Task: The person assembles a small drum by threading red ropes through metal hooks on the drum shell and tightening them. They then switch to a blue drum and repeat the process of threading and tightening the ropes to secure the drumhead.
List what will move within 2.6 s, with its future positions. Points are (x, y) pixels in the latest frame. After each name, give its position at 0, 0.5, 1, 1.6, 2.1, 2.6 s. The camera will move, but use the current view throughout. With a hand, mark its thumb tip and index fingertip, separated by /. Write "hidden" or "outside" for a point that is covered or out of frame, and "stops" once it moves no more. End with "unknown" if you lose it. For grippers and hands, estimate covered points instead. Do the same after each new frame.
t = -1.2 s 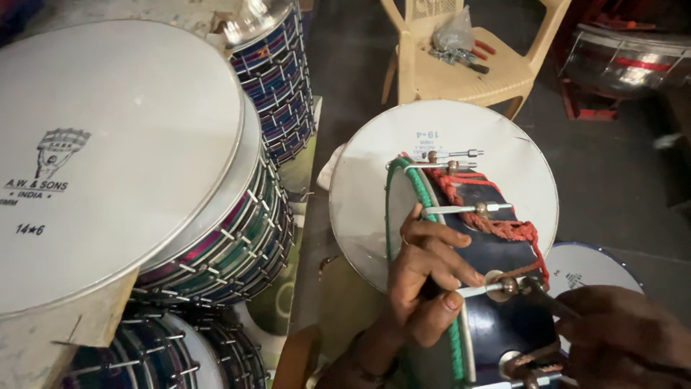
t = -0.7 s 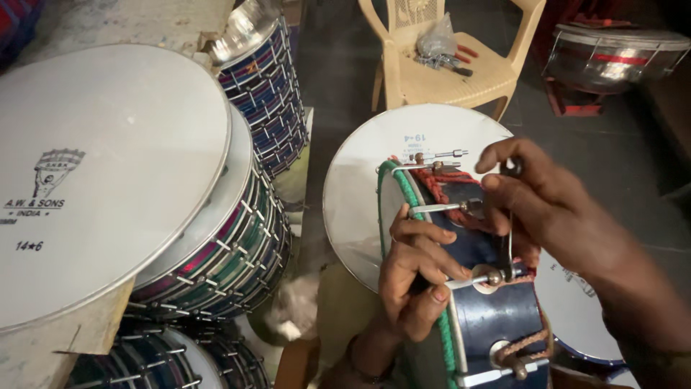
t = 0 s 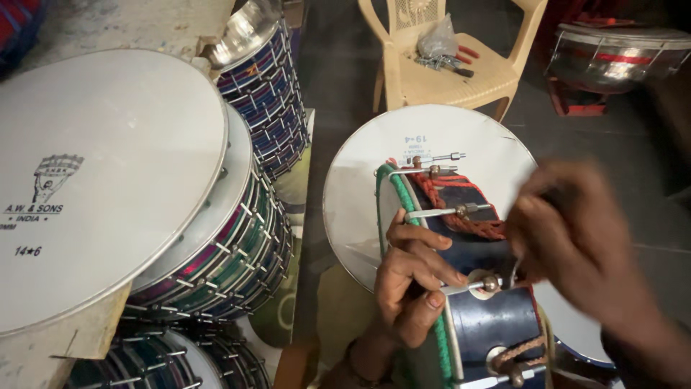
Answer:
metal wrench: (515, 263) (525, 290) (519, 239) (525, 245) (552, 247) (505, 237)
small dark blue drum with green rim and red ropes: (468, 281) (469, 277) (468, 279) (473, 285) (474, 295) (471, 297)
left hand: (439, 288)/(431, 277) (437, 289)/(425, 278) (436, 289)/(426, 279) (441, 289)/(432, 280) (447, 291)/(450, 245) (440, 303)/(444, 261)
right hand: (524, 207)/(522, 195) (564, 313)/(582, 322) (549, 198)/(544, 183) (531, 194)/(535, 175) (582, 197)/(590, 179) (532, 239)/(543, 240)

